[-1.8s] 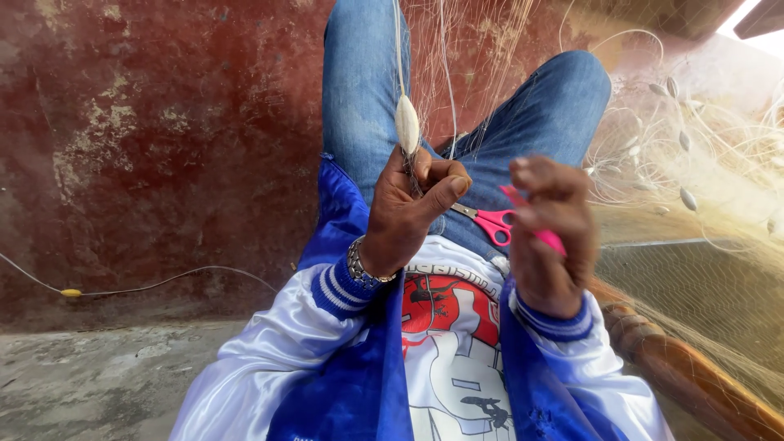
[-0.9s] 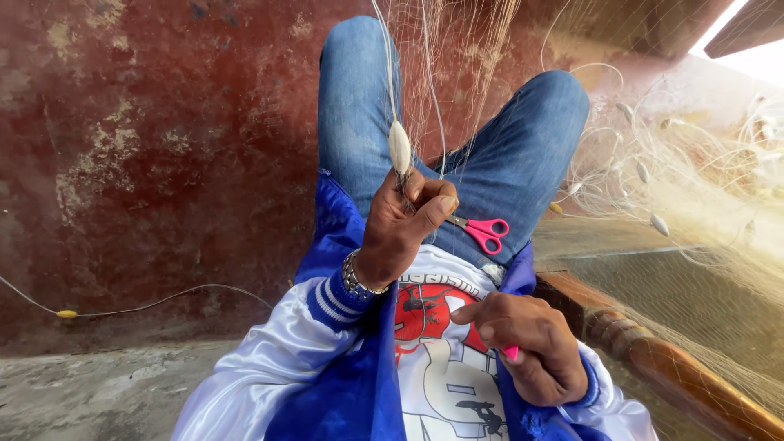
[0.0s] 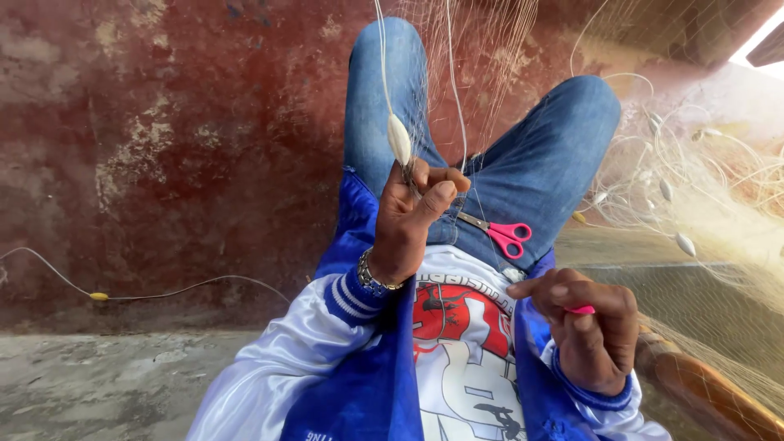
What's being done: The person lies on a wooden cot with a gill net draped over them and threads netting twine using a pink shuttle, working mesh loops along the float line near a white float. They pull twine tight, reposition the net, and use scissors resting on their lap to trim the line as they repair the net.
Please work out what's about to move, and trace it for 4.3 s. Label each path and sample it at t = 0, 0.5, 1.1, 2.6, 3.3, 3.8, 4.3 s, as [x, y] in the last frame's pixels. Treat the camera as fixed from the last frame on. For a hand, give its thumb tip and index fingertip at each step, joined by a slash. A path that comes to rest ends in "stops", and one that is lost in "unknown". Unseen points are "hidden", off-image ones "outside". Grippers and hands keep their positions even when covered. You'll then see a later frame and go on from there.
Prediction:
pink netting shuttle: [579, 310] [543, 323] [522, 340] [705, 306] [711, 296] [708, 290] [685, 273]
gill net with float line and white float: [398, 140] [427, 143] [429, 150] [408, 142] [425, 142] [413, 145] [408, 143]
left hand: [449, 189]/[424, 188] [458, 192]/[450, 177] [460, 190]/[458, 201] [449, 192]/[448, 187] [463, 195]/[464, 183] [450, 209]/[451, 189] [460, 198]/[450, 187]
right hand: [584, 318]/[559, 298] [552, 332]/[525, 309] [528, 349]/[499, 329] [704, 319]/[678, 293] [703, 320]/[673, 279] [705, 316]/[676, 278] [686, 282]/[651, 259]

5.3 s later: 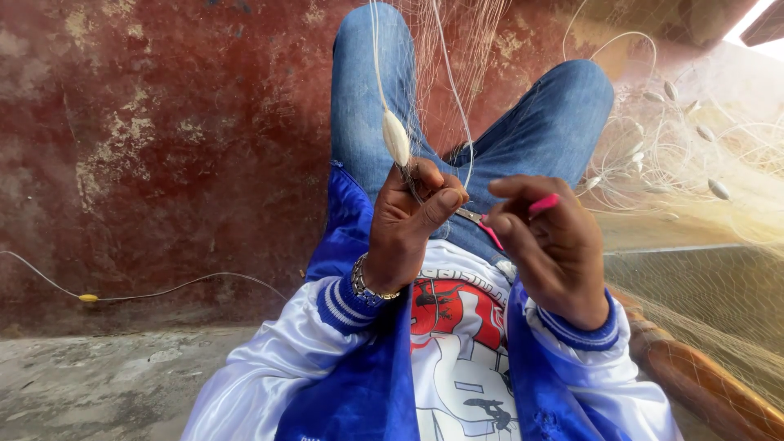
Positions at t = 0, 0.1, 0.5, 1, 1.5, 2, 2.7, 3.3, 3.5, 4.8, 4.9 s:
pink netting shuttle: [544, 203] [522, 196] [507, 199] [511, 195] [519, 196] [518, 201] [508, 199] [499, 202] [497, 201] [462, 291] [474, 263]
gill net with float line and white float: [394, 137] [395, 139] [394, 138] [410, 145] [476, 157] [412, 134] [407, 133] [407, 136] [408, 134] [393, 126] [391, 129]
left hand: [454, 195]/[436, 187] [454, 196]/[437, 186] [452, 194]/[435, 184] [457, 198]/[446, 190] [456, 176]/[454, 171] [455, 193]/[454, 182] [455, 201]/[443, 188] [464, 206]/[445, 191] [465, 202]/[443, 192] [446, 190]/[424, 184] [444, 192]/[422, 186]
right hand: [497, 220]/[498, 188] [484, 205]/[485, 179] [472, 193]/[469, 189] [487, 191]/[486, 191] [488, 194]/[490, 197] [486, 202]/[486, 204] [480, 202]/[481, 204] [472, 204]/[477, 206] [472, 204]/[474, 204] [482, 305]/[457, 294] [479, 273]/[457, 262]

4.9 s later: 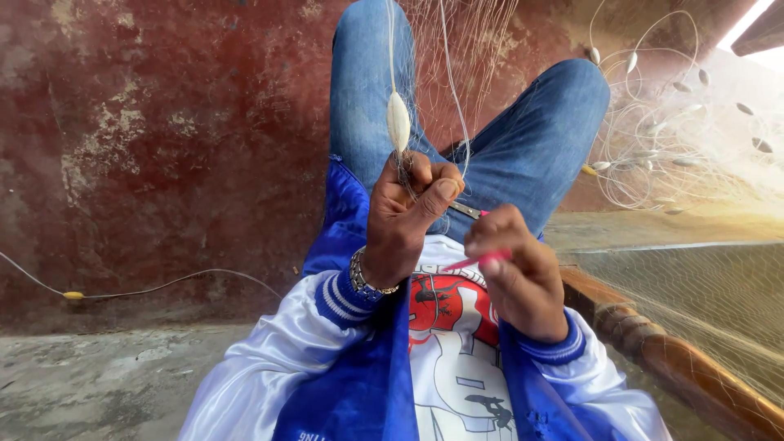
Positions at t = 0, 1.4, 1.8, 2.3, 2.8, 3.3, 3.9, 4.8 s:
pink netting shuttle: [480, 258] [510, 164] [490, 220] [501, 199] [527, 150] [515, 144] [550, 161] [478, 166]
gill net with float line and white float: [398, 123] [415, 112] [403, 138] [473, 141] [555, 101] [532, 103] [412, 58] [419, 107]
left hand: [450, 187]/[428, 181] [463, 164]/[440, 165] [455, 191]/[433, 200] [476, 175]/[462, 176] [515, 105]/[509, 109] [495, 97]/[495, 104] [443, 122]/[420, 122] [448, 154]/[430, 171]
right hand: [486, 268]/[463, 257] [505, 165]/[484, 147] [483, 221]/[469, 217] [496, 202]/[481, 194] [518, 151]/[512, 153] [508, 144]/[502, 152] [559, 163]/[562, 156] [485, 164]/[472, 150]

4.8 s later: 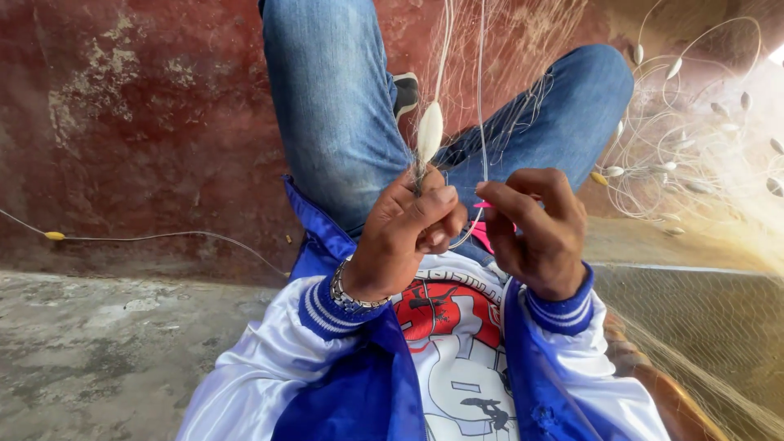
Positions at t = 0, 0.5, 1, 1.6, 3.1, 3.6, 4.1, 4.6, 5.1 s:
pink netting shuttle: [484, 206] [464, 234] [642, 374] [564, 395] [497, 232] [438, 142] [465, 271] [460, 323] [468, 247]
gill net with float line and white float: [429, 132] [450, 139] [443, 130] [427, 125] [305, 78] [344, 103] [400, 120] [421, 118] [388, 101]
left hand: [453, 189]/[431, 204] [473, 197]/[451, 209] [453, 182]/[462, 186] [445, 171]/[448, 188] [307, 131]/[341, 151] [347, 156]/[366, 183] [399, 173]/[417, 199] [429, 183]/[456, 197] [376, 155]/[393, 177]
right hand: [492, 205]/[480, 187] [475, 231]/[463, 212] [645, 367]/[650, 376] [579, 403]/[550, 378] [510, 238]/[487, 225] [443, 150]/[434, 127] [455, 315]/[475, 292] [477, 322]/[461, 298] [477, 238]/[459, 238]

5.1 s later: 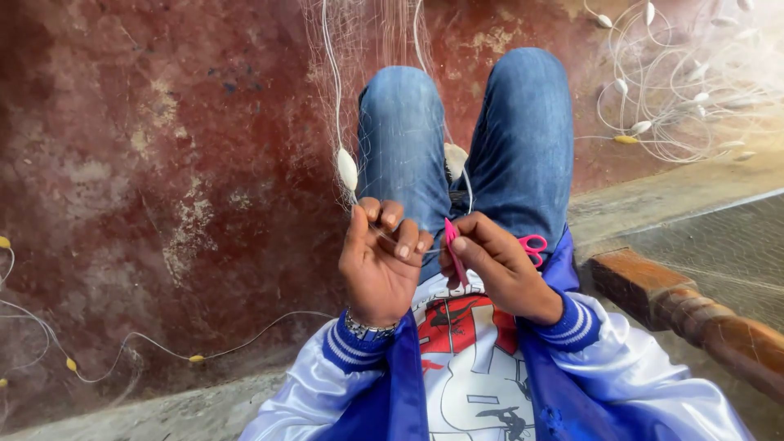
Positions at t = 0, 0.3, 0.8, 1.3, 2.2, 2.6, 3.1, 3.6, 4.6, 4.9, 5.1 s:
pink netting shuttle: [454, 251] [428, 231] [492, 270] [575, 299] [478, 260] [441, 246] [558, 303] [496, 267] [446, 204] [414, 200] [448, 222]
gill net with float line and white float: [347, 169] [341, 176] [385, 178] [371, 196] [373, 195] [391, 188] [390, 175] [342, 168] [324, 180] [347, 182] [360, 180]
left hand: [354, 209]/[372, 220] [359, 221]/[373, 229] [414, 236]/[422, 245] [397, 252]/[404, 255] [416, 245]/[410, 251] [426, 242]/[426, 241] [415, 227]/[425, 219] [373, 213]/[383, 213] [353, 244]/[365, 243] [377, 248]/[386, 248] [388, 244]/[399, 242]
right hand: [458, 242]/[445, 247] [444, 233]/[432, 227] [494, 285]/[473, 259] [594, 319]/[575, 304] [494, 291]/[475, 268] [446, 257]/[447, 222] [564, 331]/[558, 297] [487, 278]/[484, 241] [451, 216]/[445, 209] [415, 208]/[410, 200] [443, 237]/[453, 192]

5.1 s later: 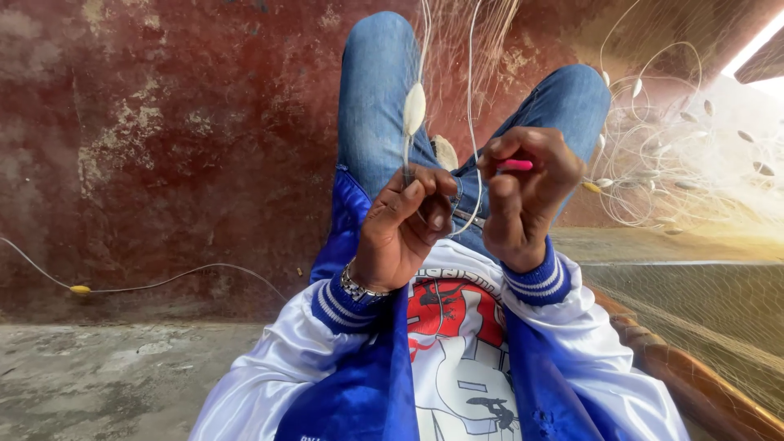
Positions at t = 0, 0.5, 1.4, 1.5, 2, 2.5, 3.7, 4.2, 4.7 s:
pink netting shuttle: [514, 165] [486, 153] [491, 227] [478, 200] [596, 240] [556, 258] [481, 195] [466, 220] [724, 301]
gill net with float line and white float: [414, 109] [417, 114] [413, 104] [418, 105] [408, 113] [408, 109] [434, 110] [445, 113] [423, 103]
left hand: [418, 186]/[429, 188] [421, 193]/[433, 193] [416, 183]/[424, 173] [420, 185]/[427, 175] [415, 183]/[421, 201] [413, 172]/[417, 192] [443, 191]/[437, 187] [456, 194]/[450, 190] [430, 178]/[422, 179]
right hand: [505, 179]/[530, 136] [487, 157]/[493, 143] [496, 231]/[474, 227] [480, 210]/[473, 204] [612, 273]/[614, 254] [543, 262]/[527, 257] [483, 196]/[471, 179] [465, 212]/[456, 195] [761, 331]/[751, 296]

